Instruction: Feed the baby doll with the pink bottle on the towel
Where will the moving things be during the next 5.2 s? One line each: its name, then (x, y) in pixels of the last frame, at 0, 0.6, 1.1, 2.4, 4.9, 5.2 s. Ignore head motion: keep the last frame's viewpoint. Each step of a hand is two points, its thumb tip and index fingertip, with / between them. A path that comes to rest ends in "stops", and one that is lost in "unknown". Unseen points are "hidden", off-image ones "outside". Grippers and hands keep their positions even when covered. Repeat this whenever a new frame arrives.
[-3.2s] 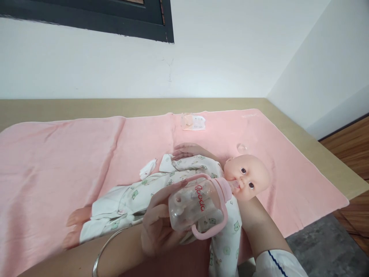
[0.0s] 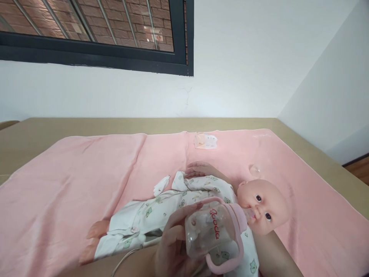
right hand: (234, 221)/(219, 203) (233, 222)/(216, 208) (203, 202)/(185, 175) unknown

